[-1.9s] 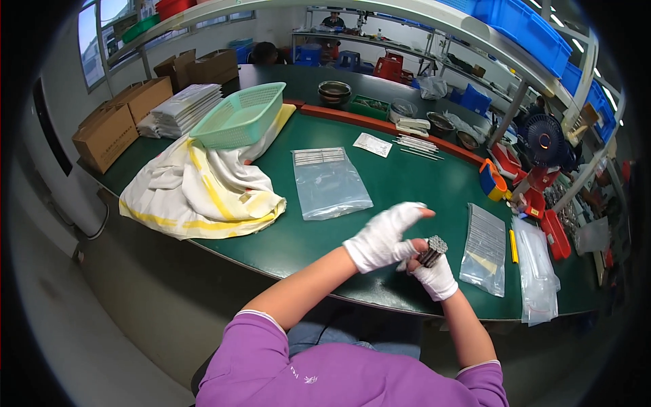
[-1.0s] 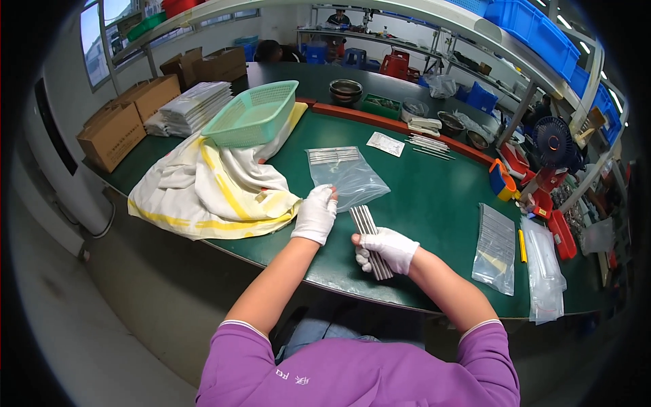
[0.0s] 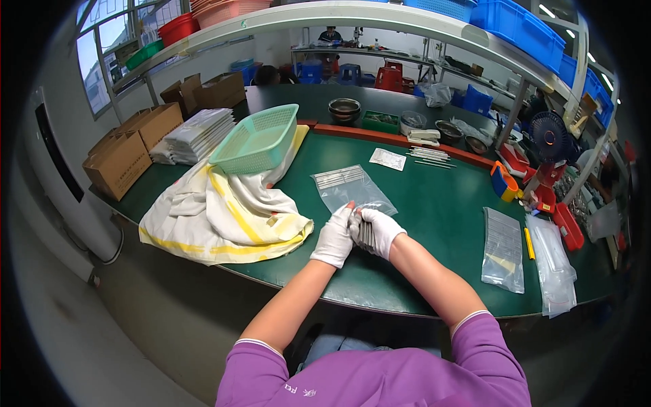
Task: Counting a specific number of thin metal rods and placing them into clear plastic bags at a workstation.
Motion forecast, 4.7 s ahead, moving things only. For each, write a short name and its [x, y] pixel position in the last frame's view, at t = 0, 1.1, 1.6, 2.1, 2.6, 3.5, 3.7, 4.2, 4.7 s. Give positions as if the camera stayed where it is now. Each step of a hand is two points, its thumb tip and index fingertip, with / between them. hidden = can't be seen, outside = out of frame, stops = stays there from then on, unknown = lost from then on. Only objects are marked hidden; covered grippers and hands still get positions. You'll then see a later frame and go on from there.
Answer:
clear plastic bag with rods: [352, 191] [350, 193] [348, 193] [352, 196] [355, 195] [355, 200] [359, 200] [357, 200] [356, 205]
bundle of thin metal rods: [364, 232] [351, 200] [340, 192] [344, 194] [347, 190] [349, 197] [349, 196] [346, 195] [345, 200]
left hand: [351, 220]/[352, 202] [350, 226]/[355, 199] [350, 231]/[358, 207] [345, 231]/[360, 212] [343, 228]/[359, 208] [350, 234]/[366, 221] [353, 237]/[370, 225] [348, 236]/[365, 221] [338, 238]/[355, 223]
right hand: [357, 210]/[352, 211] [347, 213]/[341, 199] [339, 212]/[336, 202] [330, 214]/[341, 211] [333, 204]/[331, 190] [339, 223]/[339, 208] [338, 214]/[336, 196] [327, 212]/[324, 194] [327, 215]/[327, 195]

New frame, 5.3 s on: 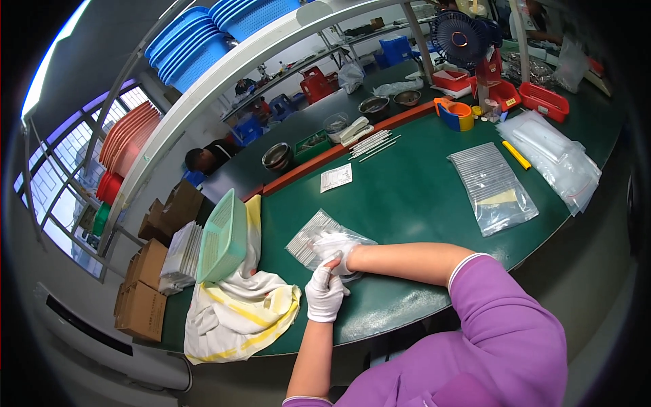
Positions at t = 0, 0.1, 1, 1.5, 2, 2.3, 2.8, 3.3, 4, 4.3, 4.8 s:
batch of thin metal rods: [372, 144] [372, 144] [376, 150] [390, 168] [408, 228] [411, 241] [409, 226] [417, 223] [420, 227] stops
left hand: [331, 275]/[339, 257] [338, 274]/[344, 255] [321, 293]/[323, 277] [317, 279]/[320, 268] [408, 276]/[397, 250] [421, 252]/[400, 221] [405, 230]/[395, 211] [401, 232]/[390, 211] [411, 235]/[395, 216] [416, 237]/[401, 217] [417, 239]/[403, 218]
right hand: [321, 261]/[311, 237] [317, 254]/[309, 233] [369, 147]/[375, 145] [386, 176]/[387, 162] [424, 229]/[408, 217] [419, 253]/[404, 230] [404, 219]/[399, 199] [417, 195]/[417, 180] [434, 196]/[428, 194] [431, 198]/[425, 195] [431, 202]/[432, 201]

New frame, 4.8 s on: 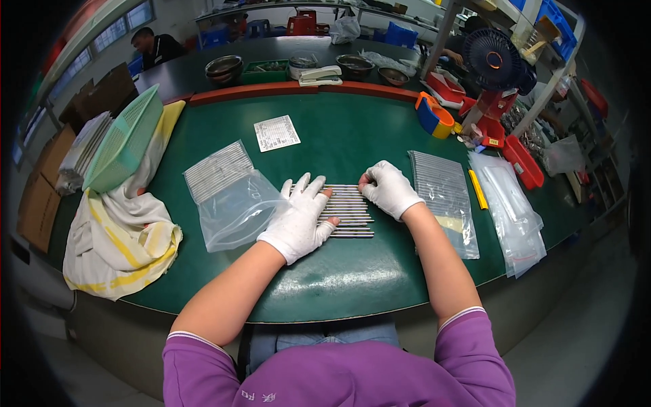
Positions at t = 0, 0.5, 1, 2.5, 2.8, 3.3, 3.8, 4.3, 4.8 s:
single thin metal rod: [344, 185] [399, 147] [345, 176] [371, 179] [342, 186] hidden hidden hidden hidden
single thin metal rod: hidden hidden hidden hidden hidden [347, 205] [395, 176] [339, 184] hidden
left hand: [333, 220]/[326, 189] [337, 222]/[326, 189] [337, 212]/[317, 177] [336, 221]/[326, 190] [340, 218]/[323, 181] [324, 214]/[321, 184] [324, 213]/[322, 184] [327, 213]/[314, 170] [326, 212]/[317, 173]
right hand: [363, 185]/[364, 185] [399, 141]/[402, 137] [372, 175]/[367, 168] [390, 179]/[389, 172] [365, 182]/[360, 178] [372, 205]/[370, 199] [416, 143]/[416, 149] [351, 192]/[350, 181] [371, 197]/[370, 191]

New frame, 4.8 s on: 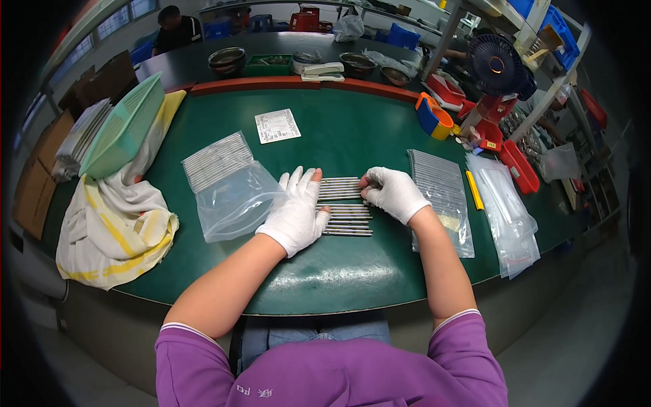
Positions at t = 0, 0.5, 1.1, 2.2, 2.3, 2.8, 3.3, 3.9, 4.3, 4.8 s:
batch of thin metal rods: [342, 207] [340, 203] [338, 197] stops
single thin metal rod: hidden hidden hidden hidden hidden hidden [342, 204] [405, 169] [333, 186] hidden
left hand: [323, 206]/[316, 167] [316, 201]/[316, 172] [317, 201]/[315, 171] [324, 207]/[306, 159] [325, 207]/[307, 159] [320, 202]/[313, 163] [315, 197]/[313, 169] [323, 201]/[314, 167] [315, 194]/[306, 164] [322, 201]/[310, 165]
right hand: [368, 193]/[367, 188] [364, 194]/[368, 190] [362, 214]/[366, 207] [373, 194]/[371, 175] [380, 199]/[381, 182] [363, 189]/[363, 182] [369, 205]/[367, 196] [414, 148]/[417, 142] [345, 194]/[343, 180] [360, 202]/[364, 194]

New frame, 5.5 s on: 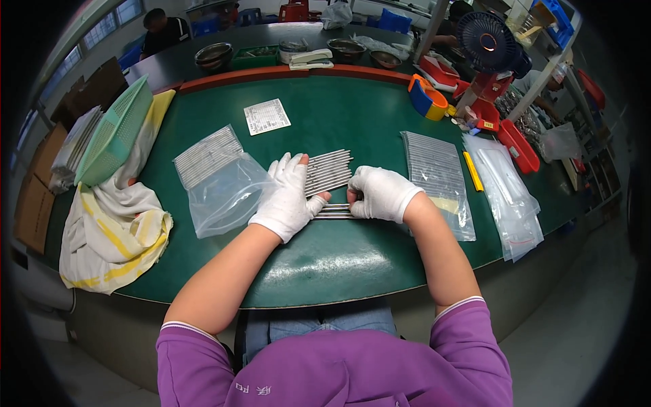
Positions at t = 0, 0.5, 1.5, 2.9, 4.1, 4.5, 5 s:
batch of thin metal rods: [329, 180] [329, 179] [329, 176] [324, 182] [312, 169] [316, 175] [320, 183]
single thin metal rod: [336, 205] [387, 162] hidden hidden hidden hidden hidden
left hand: [323, 193]/[303, 155] [308, 184]/[305, 155] [319, 188]/[306, 155] [309, 180]/[306, 159] [304, 151]/[295, 129] unknown
right hand: [356, 205]/[358, 201] [378, 148]/[384, 143] [375, 185]/[378, 176] [341, 141]/[330, 138] [406, 131]/[380, 132] [404, 130]/[377, 134] [396, 135]/[376, 139]

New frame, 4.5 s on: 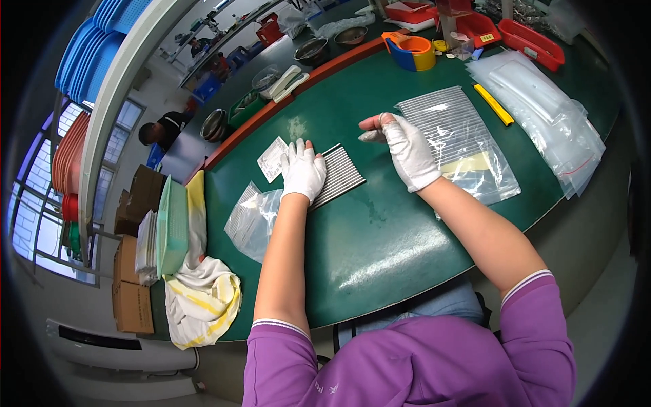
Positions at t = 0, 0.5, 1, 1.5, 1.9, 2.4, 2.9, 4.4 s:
batch of thin metal rods: [345, 185] [349, 193] [348, 207] [333, 212] [340, 188] [343, 179] [339, 211] [341, 193]
right hand: [384, 112]/[367, 128] [381, 120]/[370, 132] [350, 169]/[347, 156] [351, 207]/[342, 178] [335, 169]/[330, 145] [336, 161]/[326, 139] [358, 220]/[337, 191] [341, 186]/[328, 161]

